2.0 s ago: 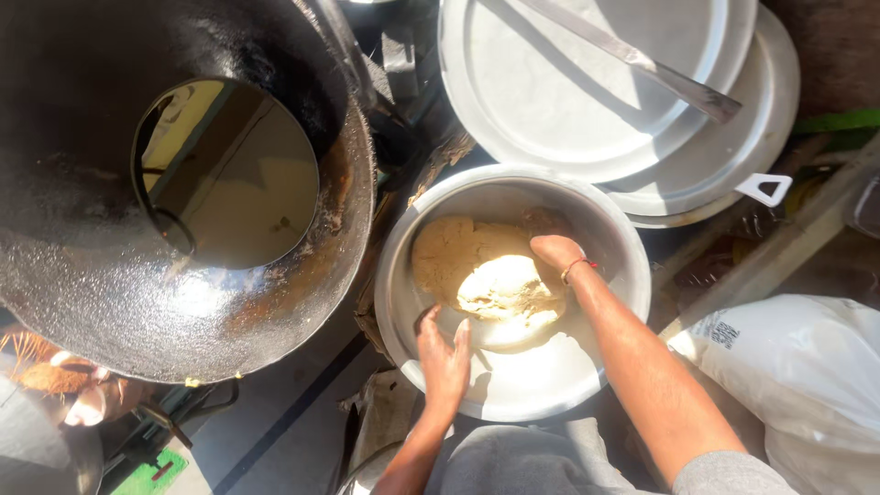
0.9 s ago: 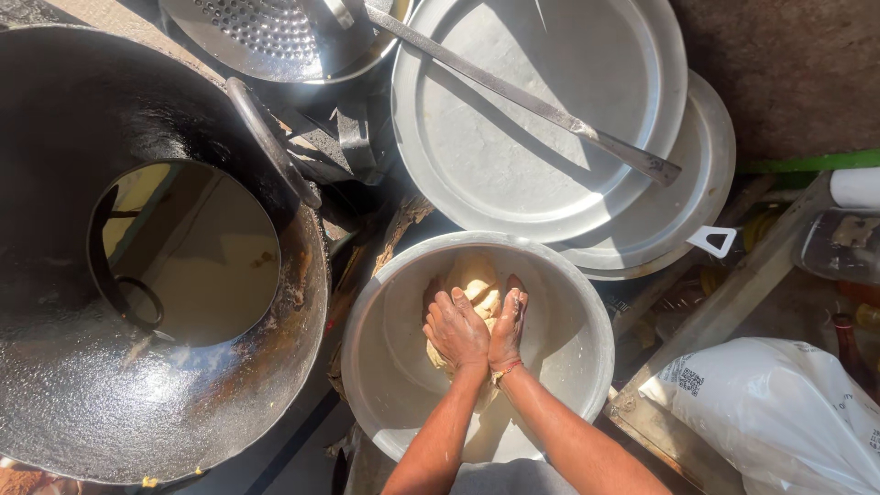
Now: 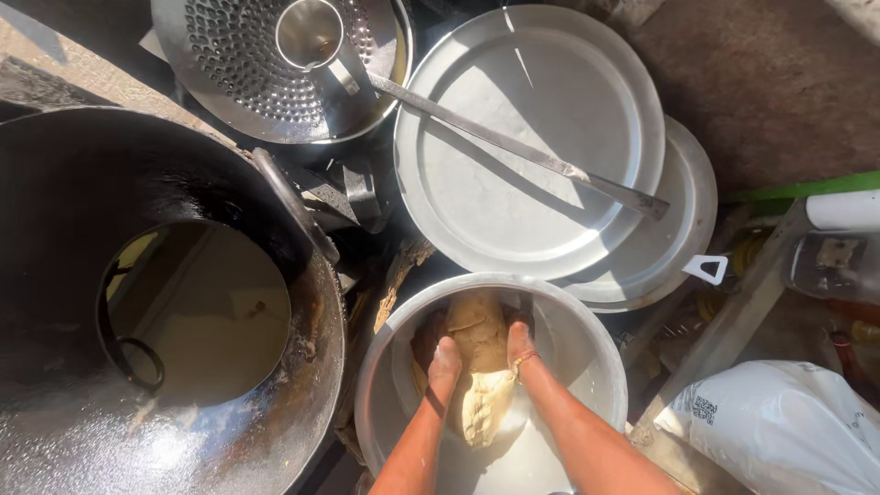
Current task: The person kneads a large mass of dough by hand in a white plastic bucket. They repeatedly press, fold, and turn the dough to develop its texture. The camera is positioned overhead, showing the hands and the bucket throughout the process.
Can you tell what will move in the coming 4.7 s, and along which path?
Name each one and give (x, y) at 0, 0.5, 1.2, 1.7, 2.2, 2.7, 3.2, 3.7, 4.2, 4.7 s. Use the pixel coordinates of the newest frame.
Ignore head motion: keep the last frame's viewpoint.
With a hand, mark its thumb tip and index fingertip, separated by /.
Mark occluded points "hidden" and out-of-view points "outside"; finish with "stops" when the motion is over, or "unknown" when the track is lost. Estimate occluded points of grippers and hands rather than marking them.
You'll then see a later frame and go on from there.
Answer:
pale yellow dough mass: (480, 366) (477, 395) (493, 404) (500, 424) (490, 397) (501, 385) (512, 411) (498, 383) (491, 374) (482, 379)
left hand: (438, 317)/(445, 326) (480, 407)/(454, 374) (488, 340)/(477, 351) (496, 437)/(487, 414) (485, 377)/(473, 369) (500, 378)/(469, 341) (509, 463)/(502, 405) (498, 395)/(482, 350) (478, 374)/(464, 355) (462, 369)/(445, 341)
right hand: (501, 296)/(488, 291) (483, 400)/(498, 375) (486, 332)/(498, 331) (513, 422)/(518, 385) (483, 379)/(498, 358) (493, 374)/(489, 317) (544, 449)/(506, 391) (514, 396)/(505, 358) (507, 359)/(505, 339) (488, 365)/(507, 350)

